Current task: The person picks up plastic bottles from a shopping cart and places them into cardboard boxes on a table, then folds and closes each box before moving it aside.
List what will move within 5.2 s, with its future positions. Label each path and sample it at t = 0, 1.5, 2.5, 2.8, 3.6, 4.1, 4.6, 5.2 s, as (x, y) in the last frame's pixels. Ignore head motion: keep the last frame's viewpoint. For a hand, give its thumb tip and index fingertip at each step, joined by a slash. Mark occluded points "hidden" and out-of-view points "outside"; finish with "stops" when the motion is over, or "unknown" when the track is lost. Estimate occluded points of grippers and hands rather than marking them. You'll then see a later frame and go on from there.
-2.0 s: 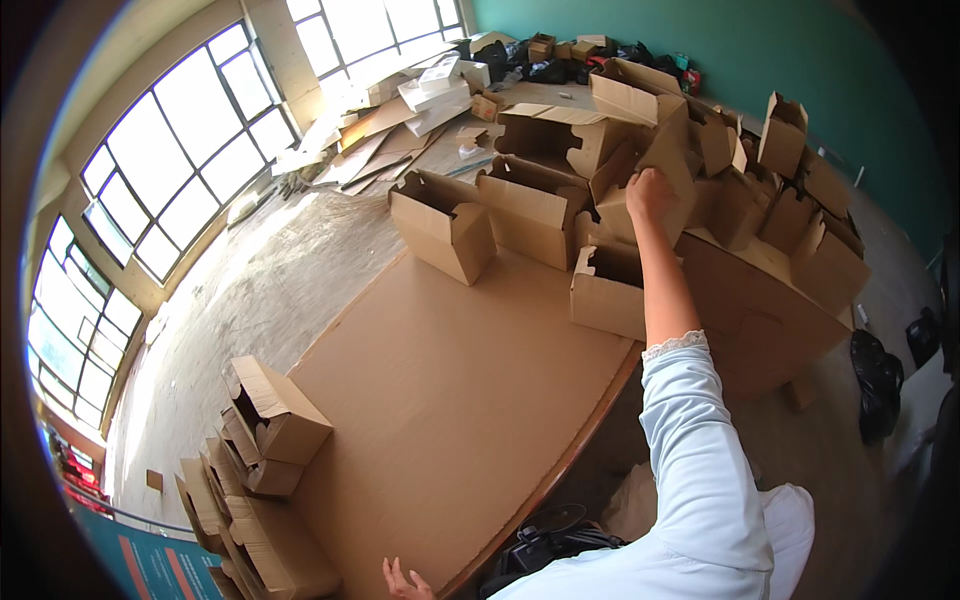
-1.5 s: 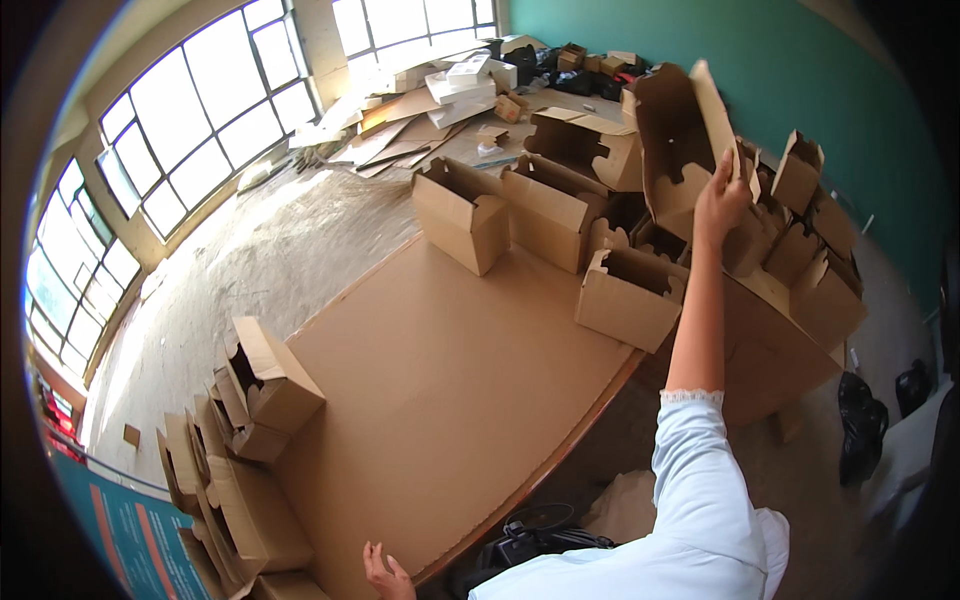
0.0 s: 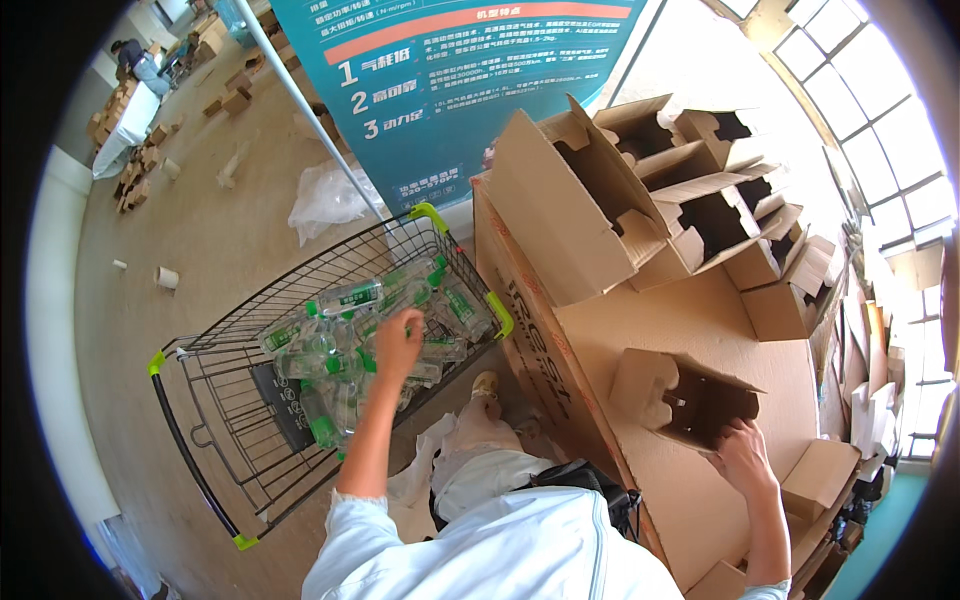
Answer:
small brown cardboard box: (686, 397) (672, 423) (680, 436) (667, 403) (673, 412) (660, 404) (650, 397) (721, 301)
clear plastic bottle with green label: hidden (417, 370) (715, 418) (644, 411) (669, 419) hidden hidden hidden
left hand: (423, 326)/(425, 320) (402, 392)/(410, 355) (697, 458)/(733, 405) (620, 411)/(647, 388) (632, 420)/(634, 365) (627, 383)/(673, 345) (599, 401)/(669, 372) (693, 332)/(711, 296)
right hand: (706, 458)/(720, 452) (695, 487)/(699, 467) (660, 472)/(662, 475) (655, 462)/(661, 466) (664, 461)/(695, 446) (666, 433)/(707, 396) (641, 448)/(674, 395) (681, 372)/(723, 342)

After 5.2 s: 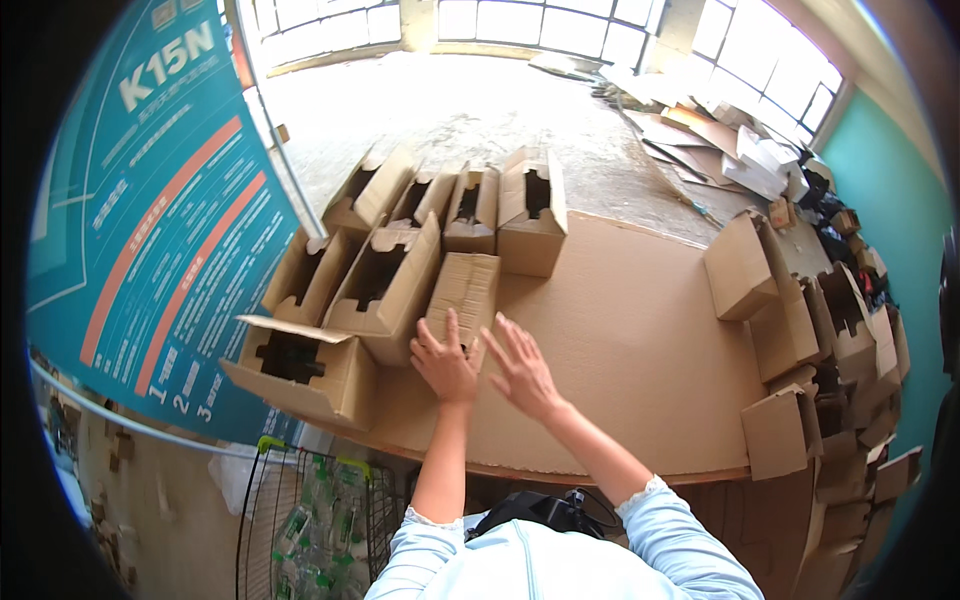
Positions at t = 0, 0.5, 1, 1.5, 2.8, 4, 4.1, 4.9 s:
wide brown cardboard box: (742, 265) (742, 265) (742, 267) (670, 269) (568, 384) (501, 425) (503, 419) (507, 410)
clear plastic bottle with green label: hidden hidden hidden hidden (357, 497) (510, 422) (509, 419) (521, 412)
left hand: (471, 344)/(449, 312) (441, 322)/(422, 292) (424, 419)/(409, 382) (339, 553)/(331, 547) (345, 483)/(351, 492) (481, 445)/(480, 430) (481, 431)/(482, 423) (317, 504)/(318, 504)
right hand: (493, 377)/(488, 329) (693, 360)/(718, 328) (743, 274)/(756, 263) (678, 290)/(677, 283) (610, 458)/(597, 444) (564, 469)/(562, 466) (566, 467)/(563, 463) (592, 449)/(588, 440)

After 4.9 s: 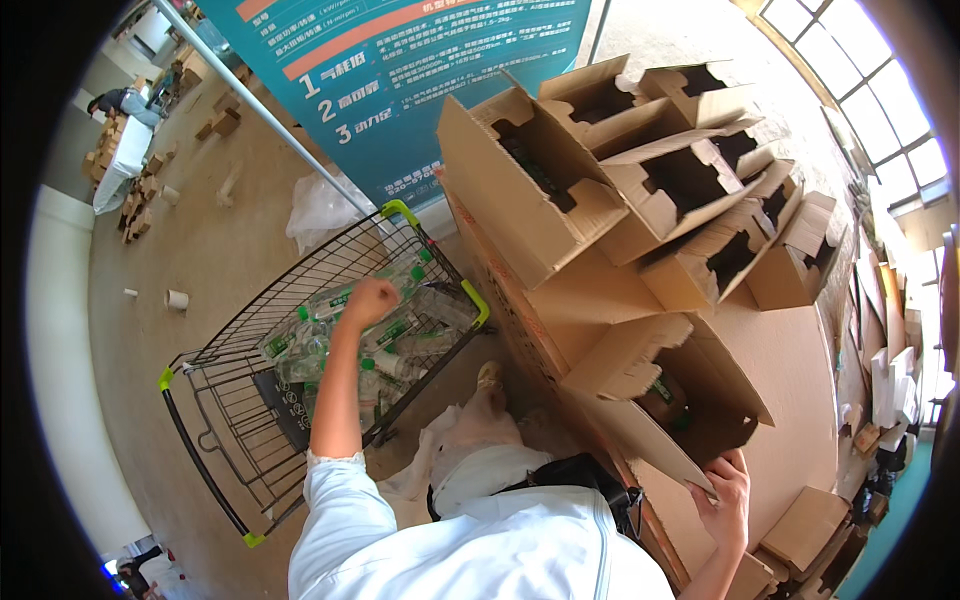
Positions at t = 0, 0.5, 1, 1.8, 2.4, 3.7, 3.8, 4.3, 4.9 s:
wide brown cardboard box: (667, 393) (672, 420) (669, 414) (692, 422) (695, 421) (671, 403) (671, 400) (679, 405) (812, 323)
clear plastic bottle with green label: hidden (431, 349) (429, 336) (756, 401) (621, 384) hidden hidden hidden hidden
left hand: (395, 299)/(396, 299) (429, 362)/(433, 335) (432, 356)/(419, 321) (719, 466)/(773, 372) (606, 410)/(620, 395) (613, 402)/(660, 345) (590, 409)/(667, 351) (583, 419)/(667, 399) (784, 365)/(801, 313)
right hand: (687, 488)/(695, 480) (693, 508)/(701, 499) (693, 506)/(697, 496) (669, 470)/(685, 468) (663, 467)/(676, 471) (644, 454)/(699, 403) (635, 462)/(696, 407) (670, 455)/(702, 416) (763, 419)/(811, 411)

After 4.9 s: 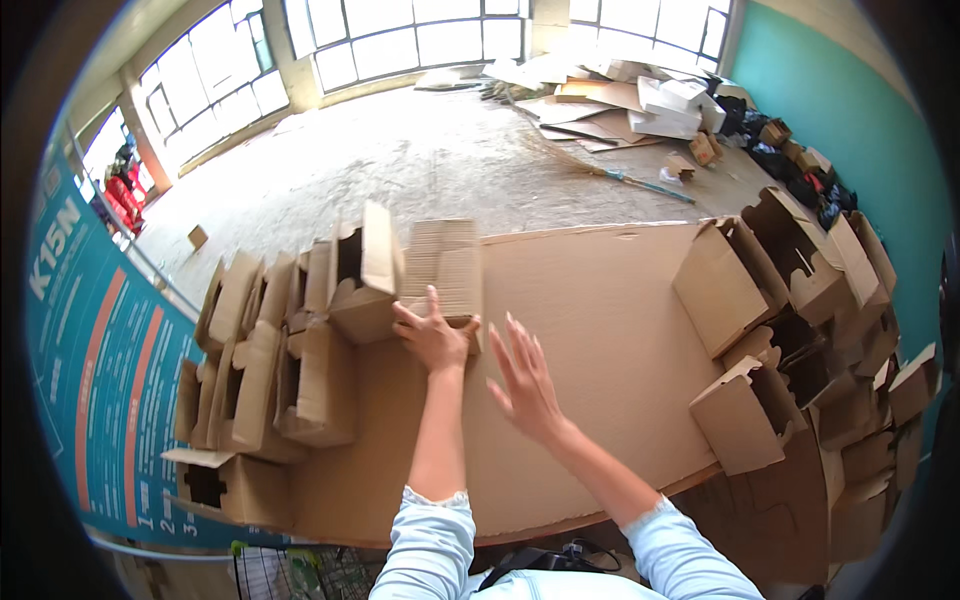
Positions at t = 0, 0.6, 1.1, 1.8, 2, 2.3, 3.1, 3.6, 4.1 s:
wide brown cardboard box: (441, 277) (437, 248) stops
narrow brown cardboard box: (746, 415) (748, 415) (584, 439) (432, 467) (438, 468) (453, 469) (424, 480) (414, 484) (386, 511)
clear plastic bottle with green cap: hidden hidden hidden (314, 580) (314, 580) (317, 576) outside (230, 539) (425, 499)
left hand: (477, 320)/(427, 288) (448, 271)/(401, 242) (444, 473)/(429, 442) outside (334, 584)/(321, 583) (342, 578)/(320, 572) outside (235, 550)/(220, 477) (418, 519)/(423, 486)
right hand: (492, 384)/(495, 329) (746, 453)/(766, 428) (618, 473)/(625, 465) (472, 493)/(469, 485) (482, 503)/(483, 496) (499, 510)/(496, 503) (477, 524)/(465, 513) (469, 518)/(461, 516) (453, 524)/(451, 522)

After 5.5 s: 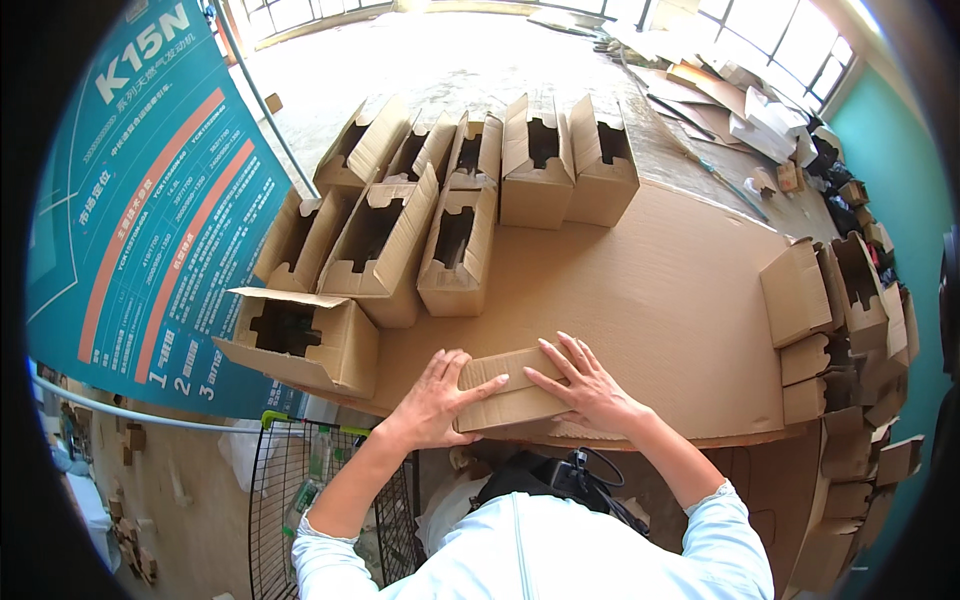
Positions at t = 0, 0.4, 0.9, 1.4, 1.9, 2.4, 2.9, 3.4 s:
narrow brown cardboard box: (510, 388) (528, 303) (511, 253) (540, 255) (530, 255) stops
large brown cardboard box: (858, 292) (858, 292) (858, 292) (863, 296) (889, 256) (652, 361) (577, 356) (605, 372)
left hand: (479, 433)/(506, 379) (530, 351)/(517, 312) (508, 269)/(483, 249) (537, 310)/(518, 270) (442, 360)/(424, 331) (335, 447)/(326, 430) (322, 503)/(320, 500) (382, 507)/(366, 488)
right hand: (558, 422)/(526, 371) (569, 325)/(565, 282) (697, 346)/(715, 313) (834, 296)/(843, 288) (889, 309)/(888, 305) (732, 396)/(719, 380) (667, 404)/(654, 394) (680, 440)/(654, 406)

